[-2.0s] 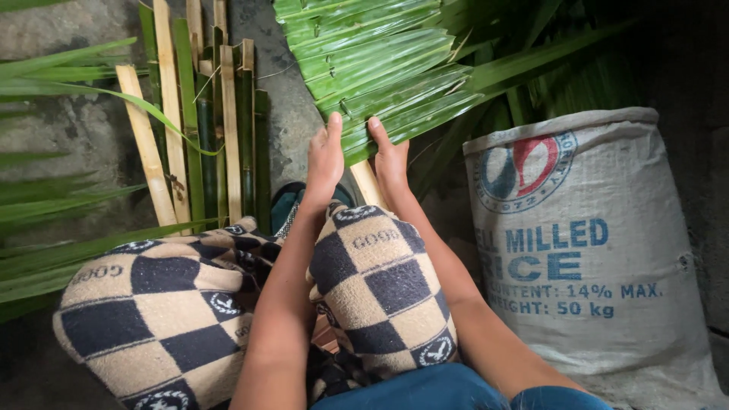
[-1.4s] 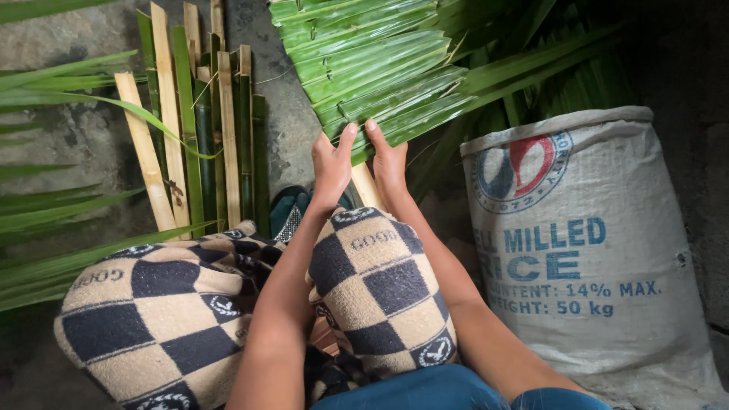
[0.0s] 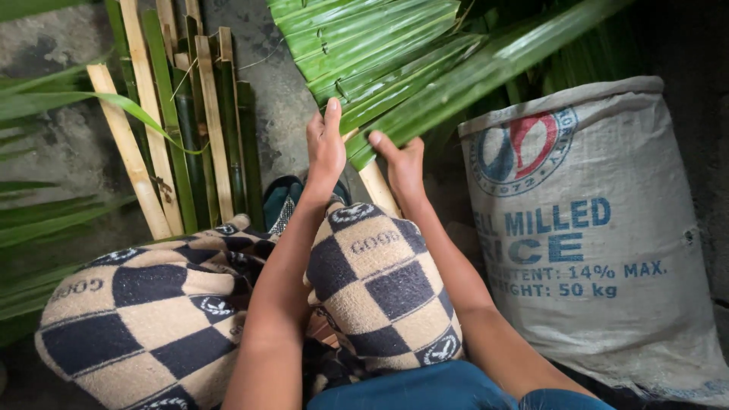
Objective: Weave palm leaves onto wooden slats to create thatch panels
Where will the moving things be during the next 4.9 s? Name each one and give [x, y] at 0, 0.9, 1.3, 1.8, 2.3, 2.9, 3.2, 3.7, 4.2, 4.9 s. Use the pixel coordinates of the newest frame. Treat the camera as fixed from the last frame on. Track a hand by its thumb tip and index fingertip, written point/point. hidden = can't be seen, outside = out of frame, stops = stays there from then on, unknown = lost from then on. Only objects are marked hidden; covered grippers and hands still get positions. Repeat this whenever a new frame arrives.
folded green palm leaf: [467, 89] [441, 118] [439, 96] [421, 100] [419, 89] [419, 100] [421, 95] [426, 97] [426, 89] [417, 91]
left hand: [337, 99]/[351, 99] [326, 100]/[343, 102] [330, 101]/[346, 106] [325, 104]/[340, 101] [332, 101]/[346, 99] [326, 100]/[345, 104] [349, 123]/[351, 114] [353, 135]/[347, 123] [348, 141]/[349, 116] [361, 118]/[351, 109]
right hand: [367, 136]/[377, 130] [350, 173]/[358, 149] [347, 164]/[350, 145] [360, 135]/[354, 137] [363, 128]/[365, 127] [356, 139]/[358, 140] [361, 126]/[364, 131] [347, 154]/[354, 130] [353, 145]/[356, 127] [359, 133]/[358, 130]

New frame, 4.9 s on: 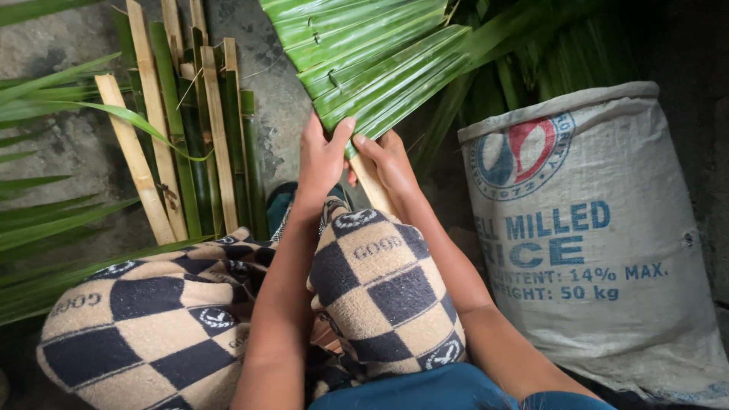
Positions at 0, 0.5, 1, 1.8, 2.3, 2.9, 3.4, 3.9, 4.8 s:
folded green palm leaf: [412, 93] [413, 95] [417, 108] [413, 110] [413, 107] [414, 107] [412, 108] [412, 105] [409, 101]
thin stitching strip: hidden hidden hidden hidden hidden hidden hidden [404, 165] [542, 232]
left hand: [357, 121]/[348, 112] [356, 123]/[344, 101] [342, 83]/[316, 90] [352, 123]/[346, 133] [353, 125]/[348, 136] [354, 125]/[352, 134] [355, 128]/[354, 137] [349, 124]/[350, 132] [342, 115]/[347, 131]
right hand: [355, 136]/[355, 133] [368, 107]/[371, 112] [373, 116]/[378, 117] [371, 116]/[376, 121] [366, 122]/[376, 122] [372, 126]/[377, 118] [377, 147]/[378, 126] [428, 202]/[424, 174] outside

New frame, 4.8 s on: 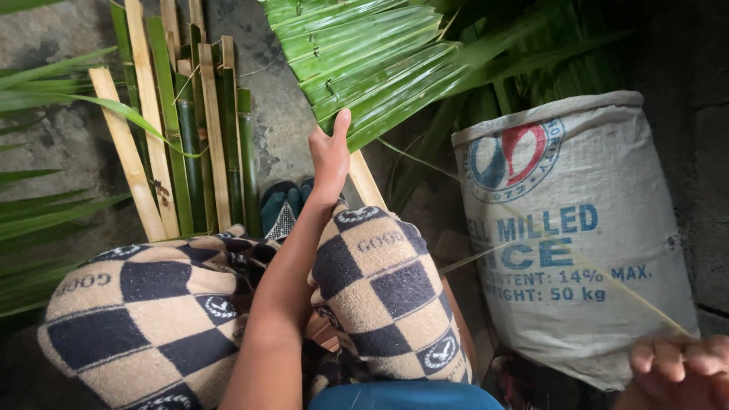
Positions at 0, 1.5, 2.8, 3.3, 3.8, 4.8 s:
left hand: [345, 115]/[349, 130] [349, 105]/[349, 112] [343, 100]/[343, 99] [340, 103]/[342, 103] [337, 106]/[340, 104] [335, 110]/[336, 106]
right hand: [721, 382]/[716, 362] [360, 129]/[355, 126] [356, 128]/[352, 125] [357, 134]/[352, 130] [359, 138]/[356, 131] [357, 143]/[349, 138]

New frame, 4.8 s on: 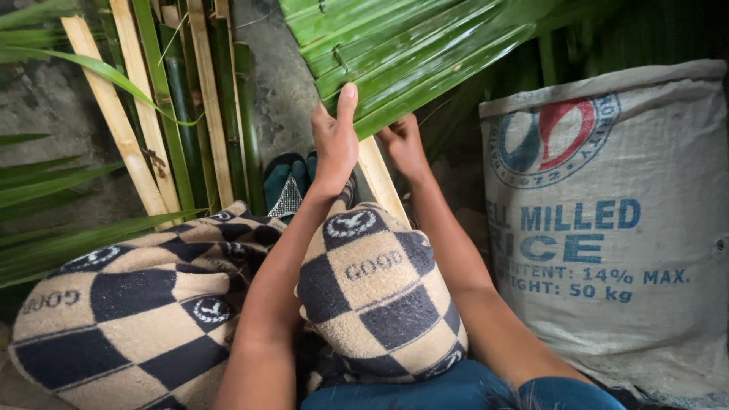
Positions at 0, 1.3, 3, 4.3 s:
palm thatch panel on a wooden slat: [382, 40] [384, 42] [371, 27] [371, 25]
left hand: [349, 88]/[350, 80] [349, 90]/[348, 80] [338, 93]/[344, 95] [343, 95]/[355, 116]

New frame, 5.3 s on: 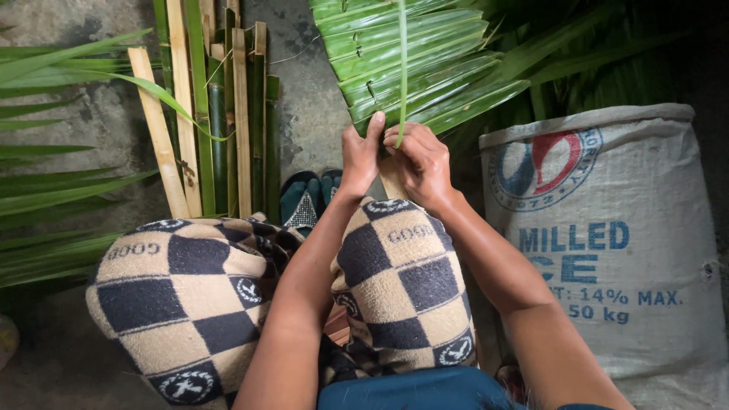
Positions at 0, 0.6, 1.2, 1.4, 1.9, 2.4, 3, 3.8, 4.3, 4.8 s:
palm thatch panel on a wooden slat: [404, 63] [398, 60] [405, 78] [403, 32] [400, 59] [403, 61] [392, 53] [404, 67] [409, 57] [407, 55]
folded green palm leaf: [465, 107] [444, 115] [434, 122] [436, 121] [446, 118] [448, 119] [427, 127] [448, 114] [442, 118] [445, 110]
thin stitching strip: [403, 68] [371, 72] [299, 59] [358, 91] [462, 78] [571, 64] [478, 114] [398, 67] [367, 50] [371, 29]
right hand: [389, 143]/[385, 145] [415, 115]/[421, 81] [353, 17]/[301, 64] [325, 111]/[345, 84] [381, 62]/[375, 35] outside [376, 83]/[373, 82] [410, 149]/[398, 155] [395, 128]/[397, 124] [408, 116]/[399, 120]

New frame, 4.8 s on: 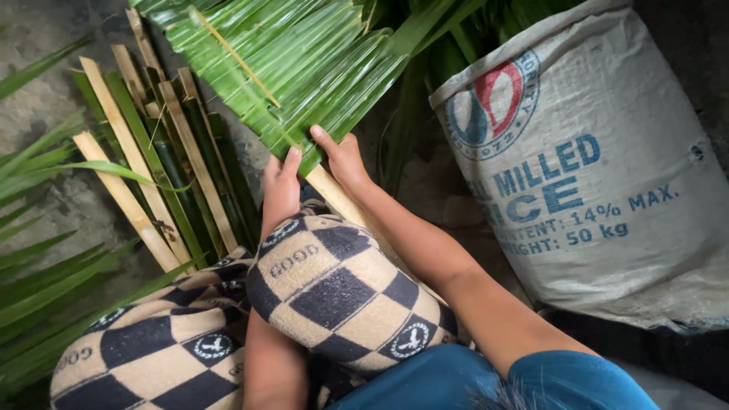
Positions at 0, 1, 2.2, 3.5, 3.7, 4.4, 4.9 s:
palm thatch panel on a wooden slat: [287, 71] [294, 74] [282, 75] [323, 61] [297, 56] [263, 37] [247, 31]
folded green palm leaf: [353, 107] [354, 107] [342, 107] [380, 101] [354, 93] [337, 87] [334, 79]
thin stitching strip: [237, 63] [240, 68] [227, 74] [289, 62] [257, 59] [214, 36] [225, 42]
long dark green palm leaf: hidden hidden [472, 118] [669, 220] [551, 256] [378, 173] [378, 173]
left hand: [296, 151]/[292, 144] [283, 135]/[298, 134] [281, 142]/[286, 144] [314, 126]/[323, 153] [289, 122]/[302, 137] [266, 117]/[274, 120] [266, 117]/[275, 124]
right hand: [314, 130]/[313, 135] [310, 134]/[313, 137] [472, 155]/[487, 147] [634, 272]/[630, 265] [615, 329]/[606, 332] [442, 95]/[442, 103] [480, 21]/[485, 18]

